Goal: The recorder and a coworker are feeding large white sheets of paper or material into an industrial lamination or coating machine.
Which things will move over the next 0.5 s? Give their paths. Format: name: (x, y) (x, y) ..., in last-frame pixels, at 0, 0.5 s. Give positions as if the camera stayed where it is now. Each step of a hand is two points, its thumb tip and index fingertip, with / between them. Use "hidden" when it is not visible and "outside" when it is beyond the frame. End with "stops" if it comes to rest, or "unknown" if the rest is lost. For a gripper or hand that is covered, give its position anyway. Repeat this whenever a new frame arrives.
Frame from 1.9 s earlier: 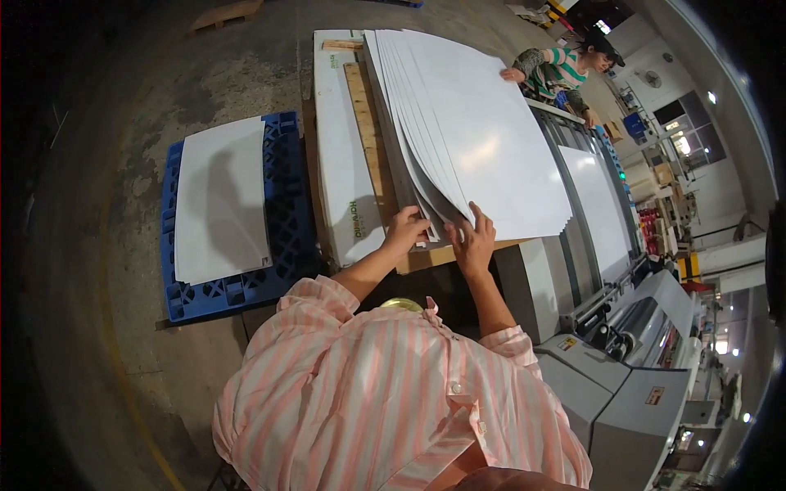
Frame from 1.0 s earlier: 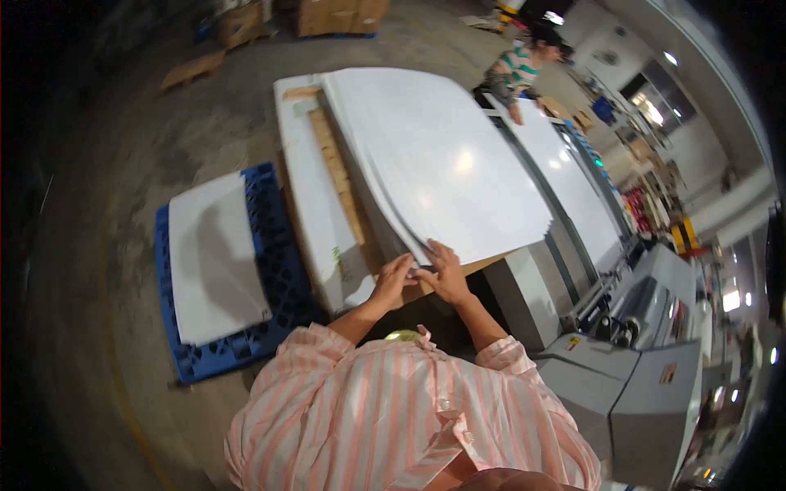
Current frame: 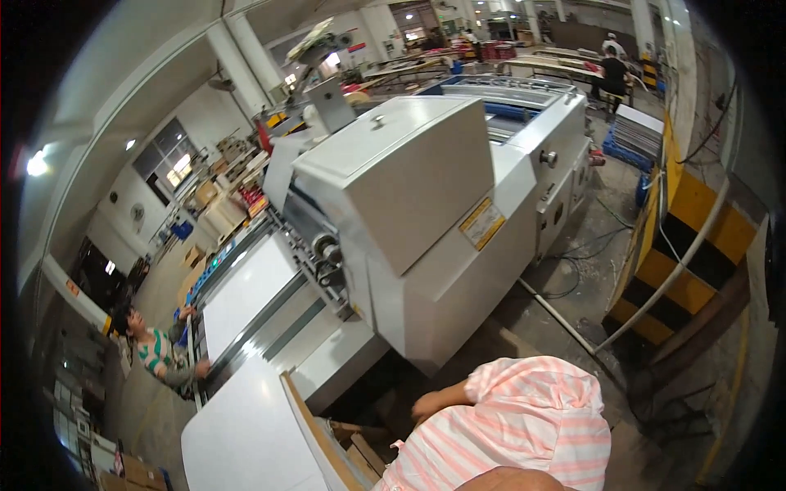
right hand: (420, 427)/(421, 422) (636, 317)/(637, 316)

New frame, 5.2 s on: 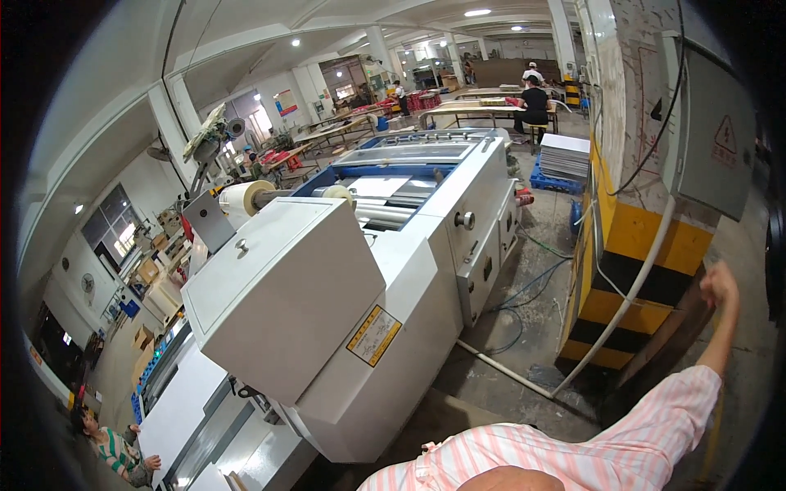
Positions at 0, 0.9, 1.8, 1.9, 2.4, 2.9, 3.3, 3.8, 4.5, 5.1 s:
bunch of large white sheets: (211, 482) (211, 482) (211, 482) (211, 482) (211, 482) outside outside outside outside outside
right hand: (702, 283)/(705, 290) (654, 409)/(313, 460) unknown

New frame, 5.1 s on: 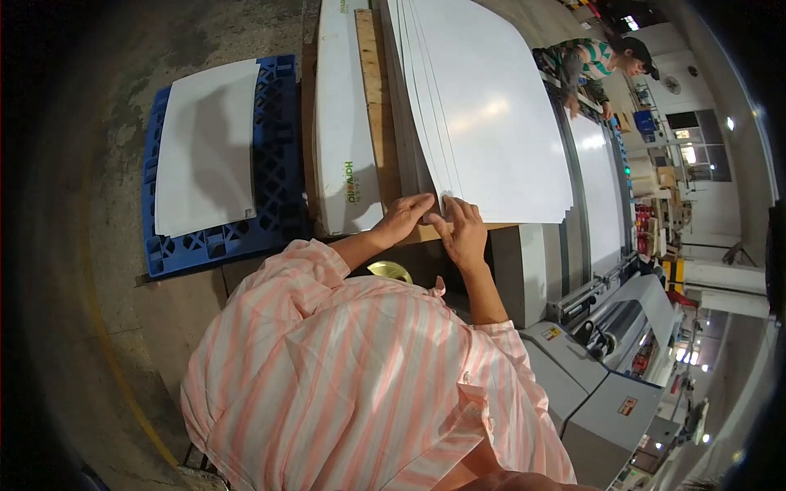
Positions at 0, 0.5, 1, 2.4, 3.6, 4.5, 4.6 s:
bunch of large white sheets: (481, 113) (498, 117) (487, 125) (484, 132) (485, 130) (492, 132) (492, 133)
left hand: (431, 202)/(433, 201) (429, 209)/(434, 194) (416, 191)/(422, 186) (428, 208)/(422, 209) (431, 212)/(429, 211) (422, 194)/(415, 172) (423, 196)/(418, 176)
right hand: (445, 211)/(448, 203) (474, 205)/(475, 196) (448, 207)/(449, 200) (439, 216)/(439, 203) (446, 212)/(448, 200) (460, 211)/(455, 189) (460, 211)/(454, 190)

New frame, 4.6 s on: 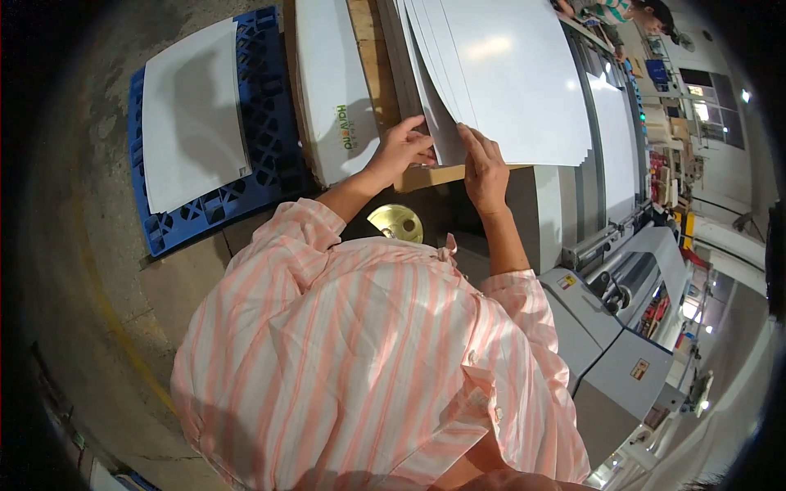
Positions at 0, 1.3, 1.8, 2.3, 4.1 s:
left hand: (428, 137)/(421, 115) (436, 152)/(436, 151) (425, 148)/(426, 143) (433, 138)/(436, 143) (437, 150)/(436, 158)
right hand: (471, 153)/(463, 130) (447, 163)/(460, 136) (474, 151)/(475, 130) (470, 160)/(455, 136) (473, 150)/(476, 129)

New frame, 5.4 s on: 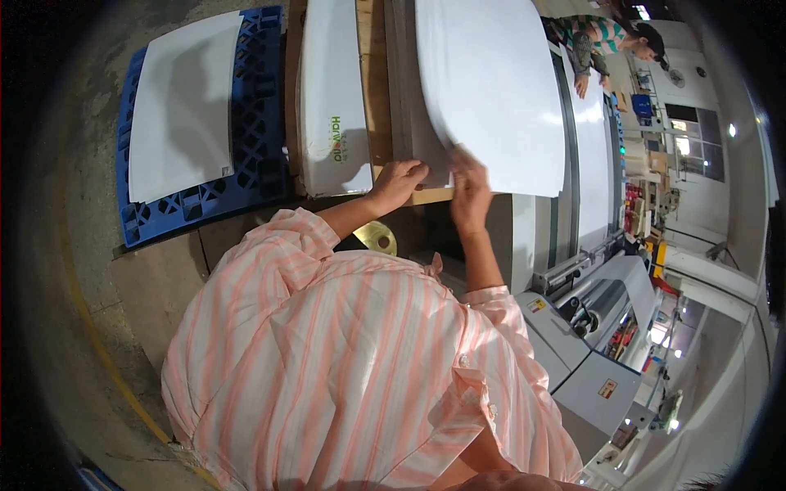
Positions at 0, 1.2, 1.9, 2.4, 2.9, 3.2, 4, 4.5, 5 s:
bunch of large white sheets: (491, 88) (500, 81) (500, 81) (500, 81) (500, 81) (500, 81) (500, 81) (477, 67) (483, 66)
left hand: (427, 169)/(430, 171) (398, 92)/(413, 105) (352, 102)/(349, 89) (350, 109)/(345, 101) (376, 107)/(371, 103) (385, 114)/(381, 111) (389, 152)/(390, 150) (412, 162)/(411, 163) (408, 147)/(409, 137)
right hand: (454, 169)/(456, 155) (415, 347)/(416, 341) (407, 353)/(405, 350) (395, 338)/(395, 334) (396, 321)/(396, 316) (399, 278)/(400, 274) (417, 250)/(416, 241) (428, 183)/(433, 170) (437, 170)/(441, 164)

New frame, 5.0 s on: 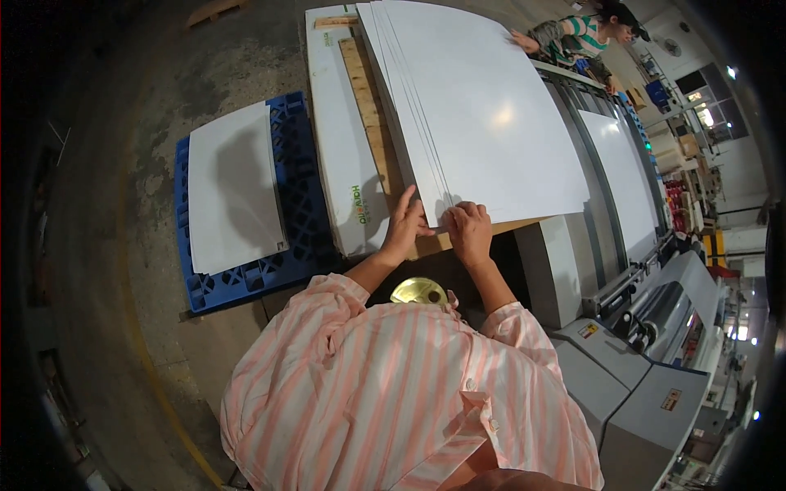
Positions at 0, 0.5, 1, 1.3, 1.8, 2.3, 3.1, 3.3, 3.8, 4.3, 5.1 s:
bunch of large white sheets: (476, 108) (482, 131) (499, 120) (483, 128) (491, 122) (490, 128) (502, 149) (513, 139) (483, 121) (479, 115) (475, 109)
left hand: (419, 201)/(421, 192) (431, 210)/(434, 200) (433, 215)/(437, 221) (438, 215)/(439, 218) (435, 219)/(441, 210) (434, 206)/(432, 194) (431, 212)/(431, 209) (424, 216)/(426, 211) (428, 206)/(432, 197) (424, 227)/(432, 212) (433, 188)/(437, 178)
right hand: (450, 216)/(453, 209) (448, 209)/(449, 207) (498, 177)/(493, 182) (452, 206)/(454, 194) (485, 183)/(483, 183) (463, 207)/(460, 195) (465, 193)/(465, 190) (486, 187)/(487, 180) (453, 209)/(459, 189) (452, 220)/(448, 200) (451, 219)/(455, 196)

